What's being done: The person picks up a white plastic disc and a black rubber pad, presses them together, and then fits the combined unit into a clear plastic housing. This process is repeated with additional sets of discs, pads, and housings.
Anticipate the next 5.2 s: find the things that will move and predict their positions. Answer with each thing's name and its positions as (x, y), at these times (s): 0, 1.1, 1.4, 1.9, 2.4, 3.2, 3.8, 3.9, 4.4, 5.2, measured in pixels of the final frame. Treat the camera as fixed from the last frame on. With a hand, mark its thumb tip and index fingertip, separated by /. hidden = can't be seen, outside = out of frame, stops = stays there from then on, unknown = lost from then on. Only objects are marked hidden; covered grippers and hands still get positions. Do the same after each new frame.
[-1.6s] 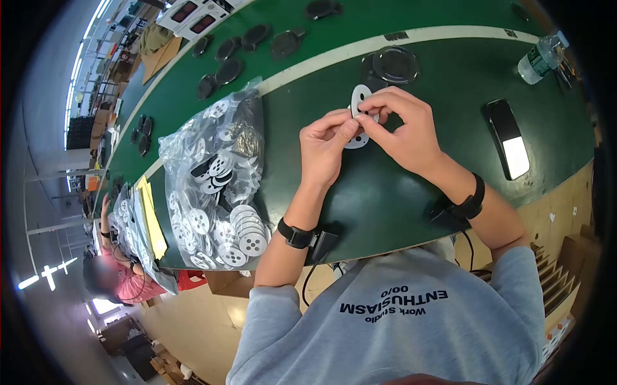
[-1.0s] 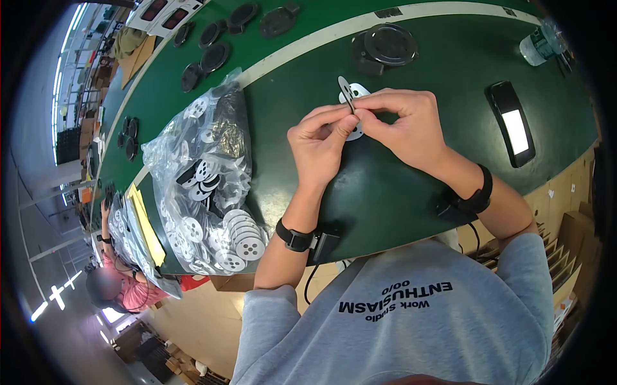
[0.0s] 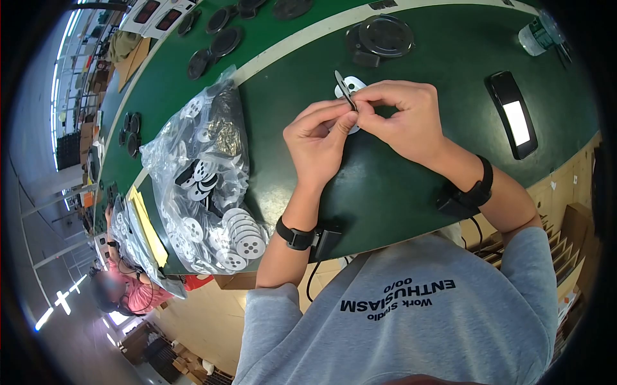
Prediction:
black rubber pad: (344, 90) (324, 88) (300, 87) (415, 19) (433, 5) (428, 5) (426, 4) (427, 4) (331, 104) (337, 111)
white five-hole disc: (342, 86) (357, 83) (372, 138) stops
smoky clear plastic housing: (292, 6) (292, 6) (292, 6) (292, 6) outside (294, 39) (314, 66) stops
smoky clear plastic housing: (199, 64) (199, 64) (199, 64) (199, 64) (199, 64) (199, 64) outside outside (220, 225) (308, 135)
left hand: (352, 115)/(349, 103) (307, 100)/(311, 97) (283, 100)/(280, 89) (369, 41)/(365, 34) outside (288, 25)/(292, 32) outside/(247, 1) (225, 2)/outside (322, 153)/(288, 131) (341, 161)/(314, 110)
right hand: (362, 106)/(358, 96) (374, 85)/(377, 84) (363, 93)/(370, 90) (409, 32)/(421, 17) (426, 7)/(433, 11) (421, 8)/(427, 9) (421, 8)/(426, 8) (420, 9)/(425, 8) (344, 138)/(331, 91) (355, 124)/(338, 105)

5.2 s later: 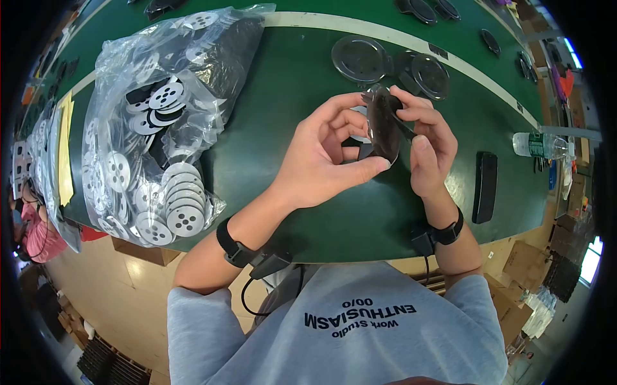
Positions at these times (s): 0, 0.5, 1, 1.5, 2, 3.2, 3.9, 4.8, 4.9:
black rubber pad: (398, 116) (393, 116) (392, 117) (394, 121) (381, 117) hidden hidden hidden hidden
smoky clear plastic housing: (382, 123) (384, 123) (387, 124) (375, 122) (353, 114) outside outside hidden hidden
left hand: (383, 166)/(374, 100) (379, 167)/(373, 103) (385, 168)/(373, 106) (378, 165)/(372, 103) (368, 132)/(361, 94) (179, 101)/(163, 87) (392, 104)/(387, 101) (378, 122)/(383, 113) (380, 124)/(385, 115)
right hand: (414, 139)/(399, 111) (406, 142)/(392, 114) (404, 143)/(392, 116) (393, 151)/(394, 121) (386, 150)/(389, 123) (433, 90)/(422, 78) (412, 125)/(425, 105) (400, 126)/(399, 111) (402, 126)/(402, 111)

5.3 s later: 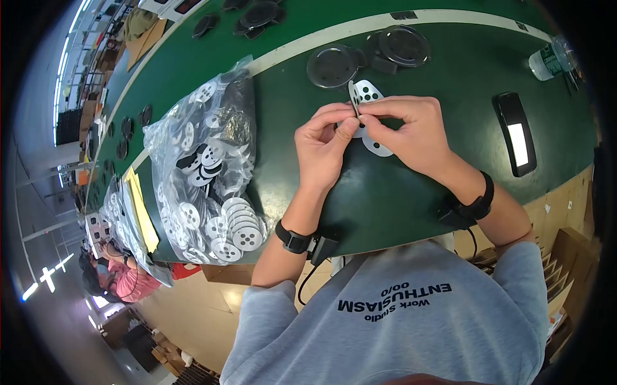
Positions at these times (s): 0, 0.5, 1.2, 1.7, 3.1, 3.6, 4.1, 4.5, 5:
black rubber pad: (353, 99) (355, 100) (293, 93) (382, 82) (403, 72) (364, 107) (354, 111) (350, 115) (349, 116)
white five-hole disc: (355, 96) (357, 98) (385, 82) (373, 146) stops
smoky clear plastic housing: (258, 14) (258, 14) (258, 14) (258, 14) (299, 84) (320, 123) (322, 129) (325, 134) (329, 133)
left hand: (354, 123)/(354, 113) (355, 123)/(354, 113) (279, 107)/(283, 104) (347, 113)/(352, 109) (304, 98)/(296, 71) (312, 112)/(317, 90) (337, 136)/(323, 99) (341, 142)/(329, 114) (345, 143)/(331, 115)
right hand: (369, 117)/(364, 107) (372, 119)/(368, 109) (396, 81)/(397, 81) (398, 82)/(380, 74) (426, 80)/(396, 53) (377, 136)/(365, 98) (370, 135)/(356, 103) (372, 127)/(357, 102) (374, 127)/(358, 103)

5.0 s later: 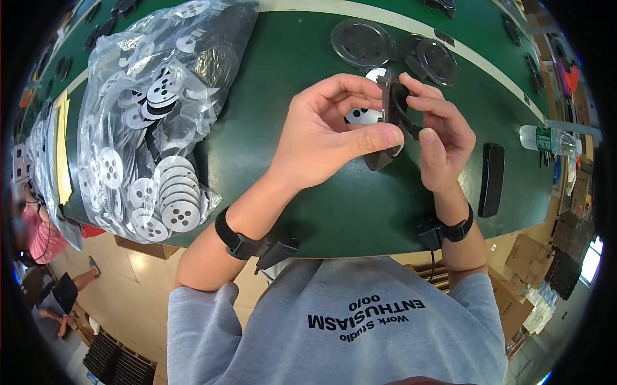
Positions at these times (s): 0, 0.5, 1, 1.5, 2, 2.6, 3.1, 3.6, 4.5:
smoky clear plastic housing: (389, 117) (389, 118) (389, 117) (388, 117) (384, 114) (379, 111) (456, 32) hidden hidden
left hand: (392, 136)/(381, 95) (391, 138)/(382, 95) (391, 140)/(382, 95) (389, 131)/(382, 94) (381, 125)/(381, 91) (377, 109)/(367, 97) (212, 80)/(212, 80) (148, 102)/(138, 77) (384, 121)/(388, 107)
right hand: (420, 132)/(411, 98) (417, 133)/(411, 97) (413, 133)/(410, 98) (408, 139)/(414, 99) (403, 143)/(416, 111) (418, 109)/(409, 106) (478, 68)/(461, 50) (440, 82)/(431, 62) (412, 125)/(415, 111)

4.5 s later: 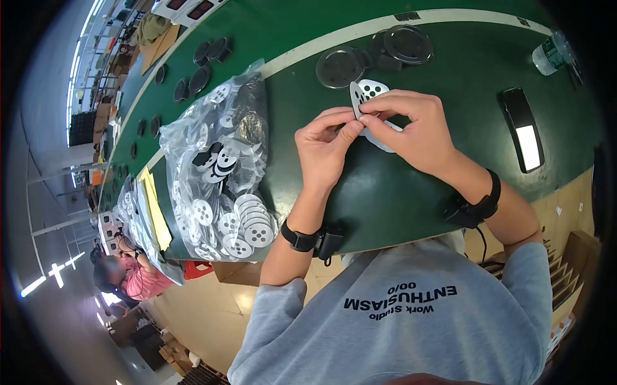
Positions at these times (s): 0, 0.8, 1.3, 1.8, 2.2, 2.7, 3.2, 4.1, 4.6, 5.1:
smoky clear plastic housing: (340, 67) (340, 67) (340, 67) (340, 67) (340, 67) (340, 67) (340, 67) (340, 67) (346, 72) (329, 85)
black rubber pad: hidden (356, 103) (359, 106) (356, 103) (358, 104) (358, 104) (343, 107) (396, 67) (397, 61) (378, 99)
white five-hole disc: (357, 99) (356, 100) (358, 103) (358, 103) (359, 104) (360, 105) (369, 103) (367, 124) stops
left hand: (359, 125)/(357, 114) (362, 126)/(359, 117) (365, 129)/(360, 119) (362, 126)/(357, 115) (365, 128)/(359, 116) (364, 128)/(359, 117) (330, 113)/(323, 108) (350, 108)/(346, 84) (344, 77)/(324, 54) (318, 95)/(302, 100)
right hand: (369, 120)/(367, 108) (373, 121)/(369, 111) (373, 122)/(371, 113) (373, 120)/(369, 113) (372, 124)/(371, 116) (373, 126)/(374, 119) (384, 113)/(390, 110) (403, 72)/(396, 54) (404, 60)/(402, 55) (385, 119)/(381, 84)

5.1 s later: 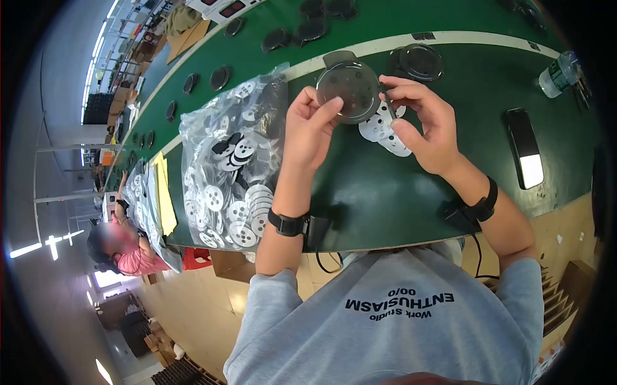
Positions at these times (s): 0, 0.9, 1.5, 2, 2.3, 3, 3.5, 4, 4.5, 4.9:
smoky clear plastic housing: (348, 90) (355, 106) (362, 122) (371, 130) (370, 130) (369, 133) (370, 135) (369, 133) (367, 130) (366, 118)
black rubber pad: (389, 104) (377, 112) (367, 116) (361, 113) (365, 113) (361, 121) (361, 123) (362, 124) (365, 127) (365, 118)
left hand: (338, 98)/(323, 100) (350, 126)/(346, 98) (329, 107)/(357, 125) (335, 110)/(357, 122) (338, 112)/(359, 122) (337, 113)/(360, 124) (337, 114)/(359, 125) (336, 112)/(360, 125) (344, 118)/(358, 127) (355, 121)/(349, 124)
right hand: (394, 122)/(393, 92) (382, 125)/(374, 101) (370, 141)/(366, 109) (377, 123)/(368, 107) (379, 122)/(370, 106) (373, 134)/(367, 108) (374, 134)/(367, 110) (372, 139)/(367, 112) (369, 151)/(364, 115) (374, 123)/(380, 84)

